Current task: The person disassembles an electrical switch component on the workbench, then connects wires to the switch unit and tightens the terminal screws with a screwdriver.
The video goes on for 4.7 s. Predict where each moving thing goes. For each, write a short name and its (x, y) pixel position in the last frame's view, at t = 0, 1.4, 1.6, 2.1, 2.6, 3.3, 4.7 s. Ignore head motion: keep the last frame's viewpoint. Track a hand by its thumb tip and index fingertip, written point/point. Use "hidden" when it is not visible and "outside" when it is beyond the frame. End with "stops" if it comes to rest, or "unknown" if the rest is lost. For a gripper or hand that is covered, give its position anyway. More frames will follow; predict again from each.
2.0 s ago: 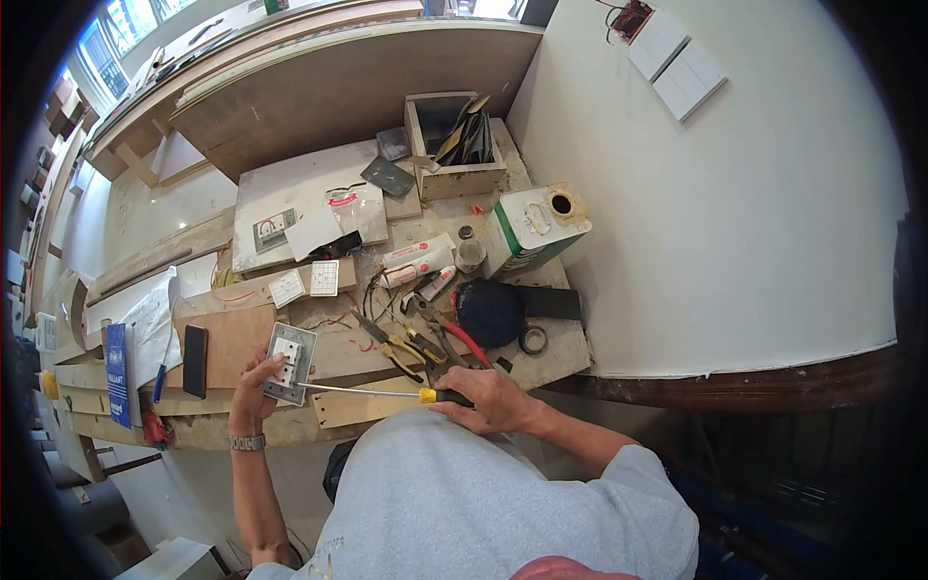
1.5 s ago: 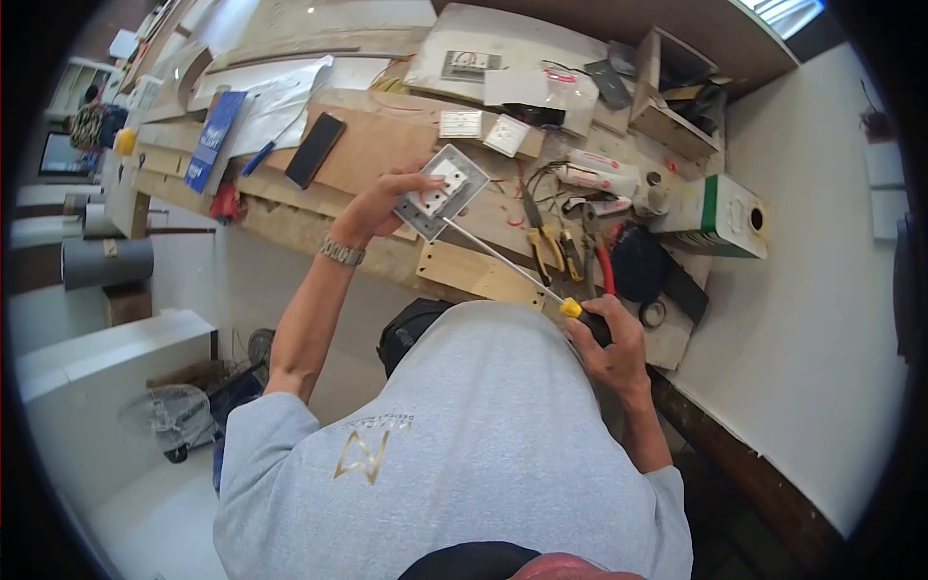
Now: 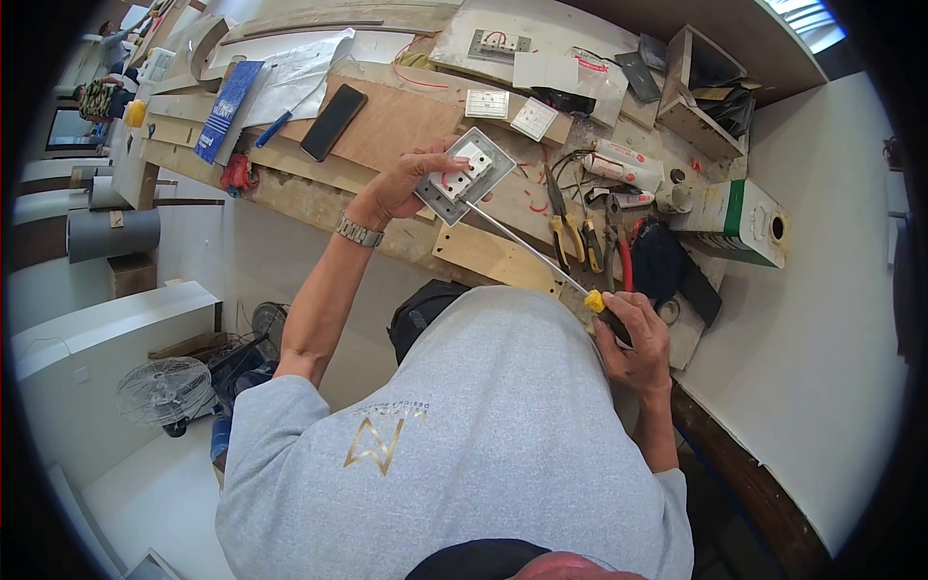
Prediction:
grey and white switch unit: (465, 175) (451, 175) (438, 164) (465, 172) (534, 188) (585, 168) (849, 155)
long screwdriver with yellow and black handle: (567, 278) (527, 267) (573, 247) (580, 186) (553, 164) hidden hidden
left hand: (461, 161)/(484, 153) (446, 162)/(464, 158) (431, 147)/(455, 149) (454, 159)/(476, 153) (523, 172)/(542, 161) (579, 158)/(589, 143) (857, 150)/(857, 151)
right hand: (600, 323)/(609, 295) (599, 295)/(597, 278) (601, 286)/(611, 266) (563, 225)/(573, 200) (531, 216)/(540, 192) (681, 284)/(685, 270) unknown

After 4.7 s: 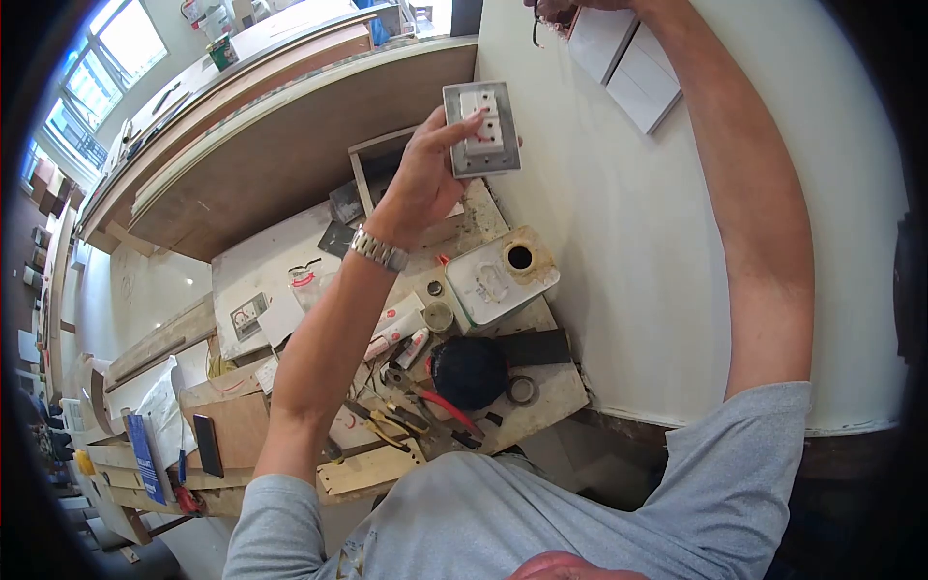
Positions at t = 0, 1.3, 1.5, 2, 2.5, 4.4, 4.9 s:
grey and white switch unit: (481, 129) (512, 57) (512, 57) (493, 39) (487, 39) hidden (485, 53)
left hand: (476, 115)/(492, 105) (501, 33)/(516, 38) (503, 32)/(514, 37) (483, 17)/(506, 33) (476, 13)/(490, 23) unknown
right hand: (545, 9)/(539, 4) (520, 11)/(544, 3) (518, 15)/(542, 6) (520, 14)/(531, 3) (529, 8)/(534, 7) unknown

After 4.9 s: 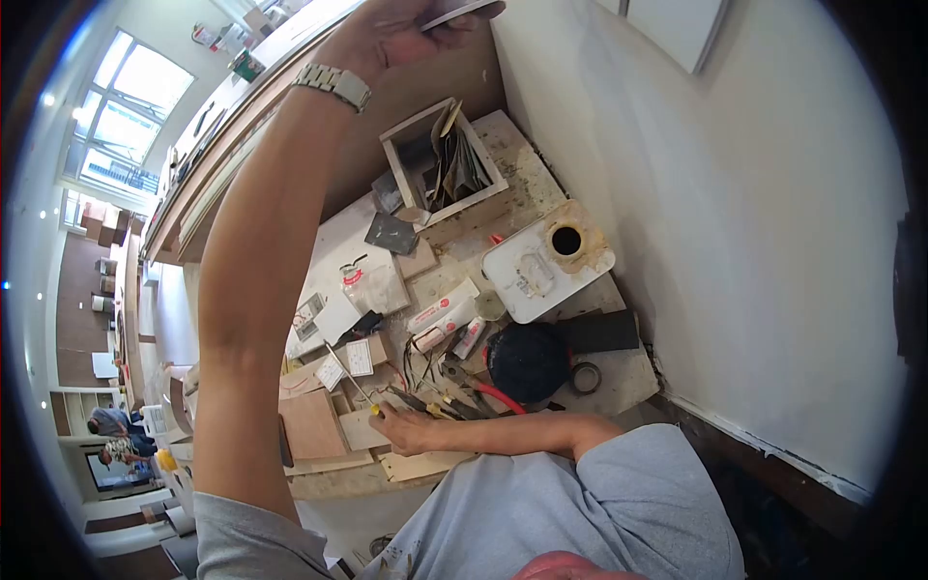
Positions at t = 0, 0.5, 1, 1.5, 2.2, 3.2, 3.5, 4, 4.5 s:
grey and white switch unit: (461, 10) outside outside outside outside outside stops
long screwdriver with yellow and black handle: (367, 399) (485, 378) (688, 154) (645, 95) (640, 95) (648, 57) (646, 54) (657, 54) (655, 55)
right hand: (395, 449)/(377, 426) (538, 460)/(505, 393) (716, 271)/(733, 230) (698, 177)/(709, 138) (696, 170)/(701, 139) (725, 144)/(763, 105) (722, 144)/(741, 97) (750, 142)/(762, 92) (725, 150)/(757, 104)

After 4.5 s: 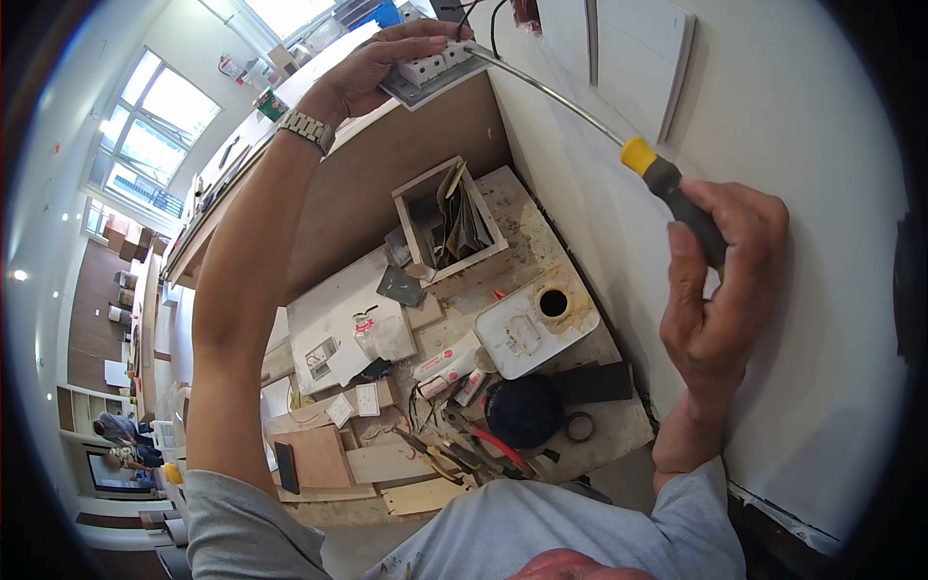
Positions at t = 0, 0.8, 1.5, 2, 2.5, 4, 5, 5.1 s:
long screwdriver with yellow and black handle: (610, 135) (602, 137) (591, 155) (580, 176) (580, 177) (583, 182) (572, 178) (573, 177)
left hand: (438, 40)/(462, 32) (432, 41)/(457, 32) (436, 43)/(460, 35) (434, 45)/(458, 39) (434, 48)/(459, 40) (436, 51)/(449, 43) stops
right hand: (667, 232)/(697, 184) (664, 227)/(681, 186) (634, 247)/(661, 204) (625, 243)/(628, 232) (609, 238)/(624, 214) (621, 235)/(621, 226) (606, 234)/(606, 222) (602, 231)/(619, 209)

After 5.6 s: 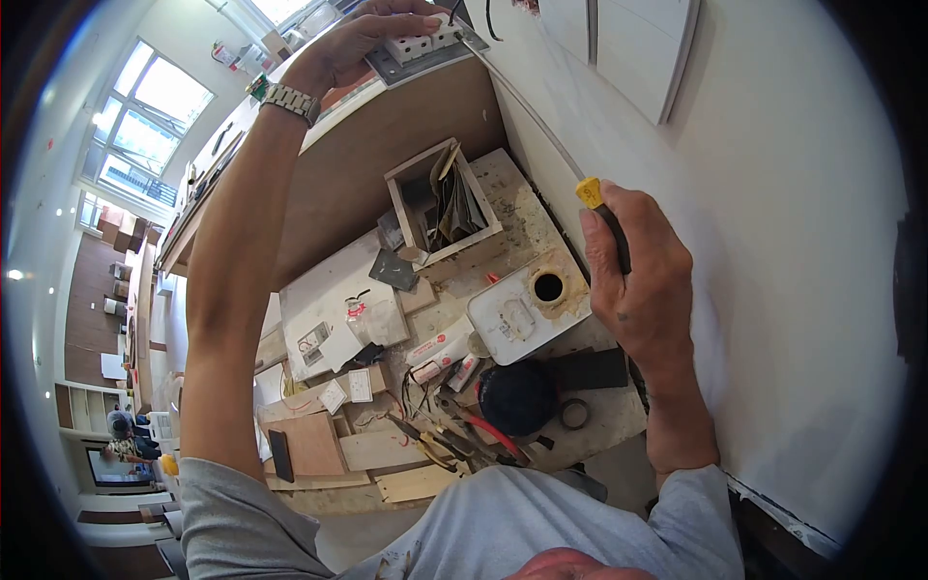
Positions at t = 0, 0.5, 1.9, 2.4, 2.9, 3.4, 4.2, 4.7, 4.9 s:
grey and white switch unit: (423, 51) (424, 52) (431, 57) (431, 59) (461, 68) (454, 67) (461, 62) stops
long screwdriver with yellow and black handle: (566, 157) (576, 160) (580, 164) (578, 165) (560, 207) (618, 156) outside (418, 15) (441, 24)
black and red electrical wires: (481, 12) (481, 12) (481, 12) (481, 12) (481, 12) (481, 12) (442, 24) (427, 40) (451, 36)
left hand: (420, 25)/(436, 18) (421, 28)/(435, 21) (436, 30)/(444, 23) (434, 27)/(446, 17) (458, 42)/(467, 27) (440, 37)/(451, 36) (422, 62)/(430, 47) (426, 76)/(435, 54) (435, 83)/(442, 58)
right hand: (594, 212)/(605, 194) (635, 203)/(618, 205) (605, 220)/(622, 202) (619, 202)/(610, 211) (568, 273)/(573, 260) (580, 240)/(594, 227) (475, 7)/outside (483, 26)/(491, 17) (493, 22)/(494, 18)

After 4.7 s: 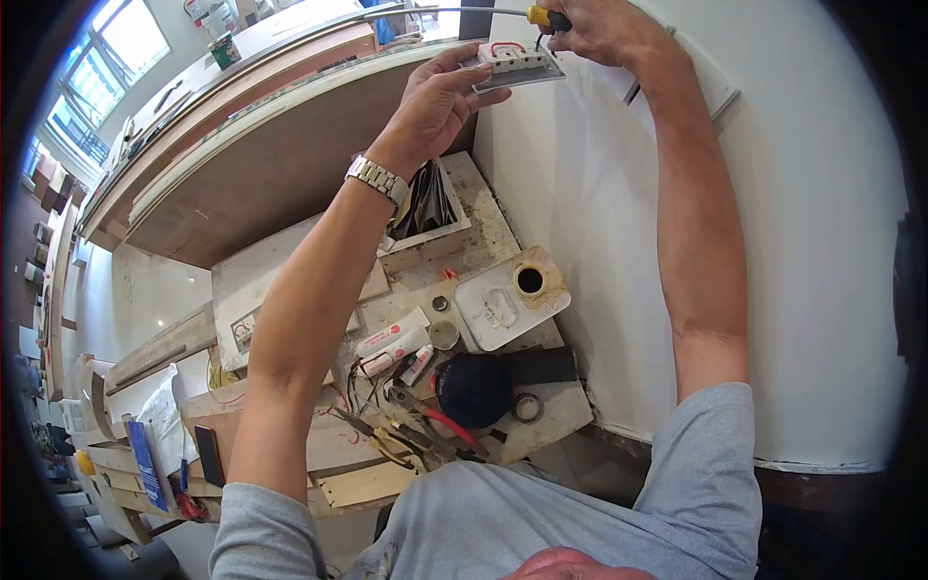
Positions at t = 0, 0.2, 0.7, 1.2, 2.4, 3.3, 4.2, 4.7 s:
grey and white switch unit: (516, 65) (520, 68) (520, 70) (529, 71) (527, 60) (522, 54) (511, 36) (511, 43)
black and red electrical wires: (544, 41) (549, 44) (550, 46) (545, 43) outside outside outside outside
left hand: (487, 65)/(487, 49) (494, 74)/(492, 54) (516, 96)/(491, 55) (535, 94)/(507, 60) (553, 85)/(521, 56) (550, 63)/(527, 50) (538, 55)/(498, 8) (484, 25)/(488, 26)
right hand: (561, 44)/(573, 40) (562, 43)/(563, 39) (567, 41)/(565, 36) (554, 25)/(561, 24) (560, 36)/(551, 9) (547, 53)/(554, 14) (544, 48)/(557, 22) (554, 45)/(554, 18)

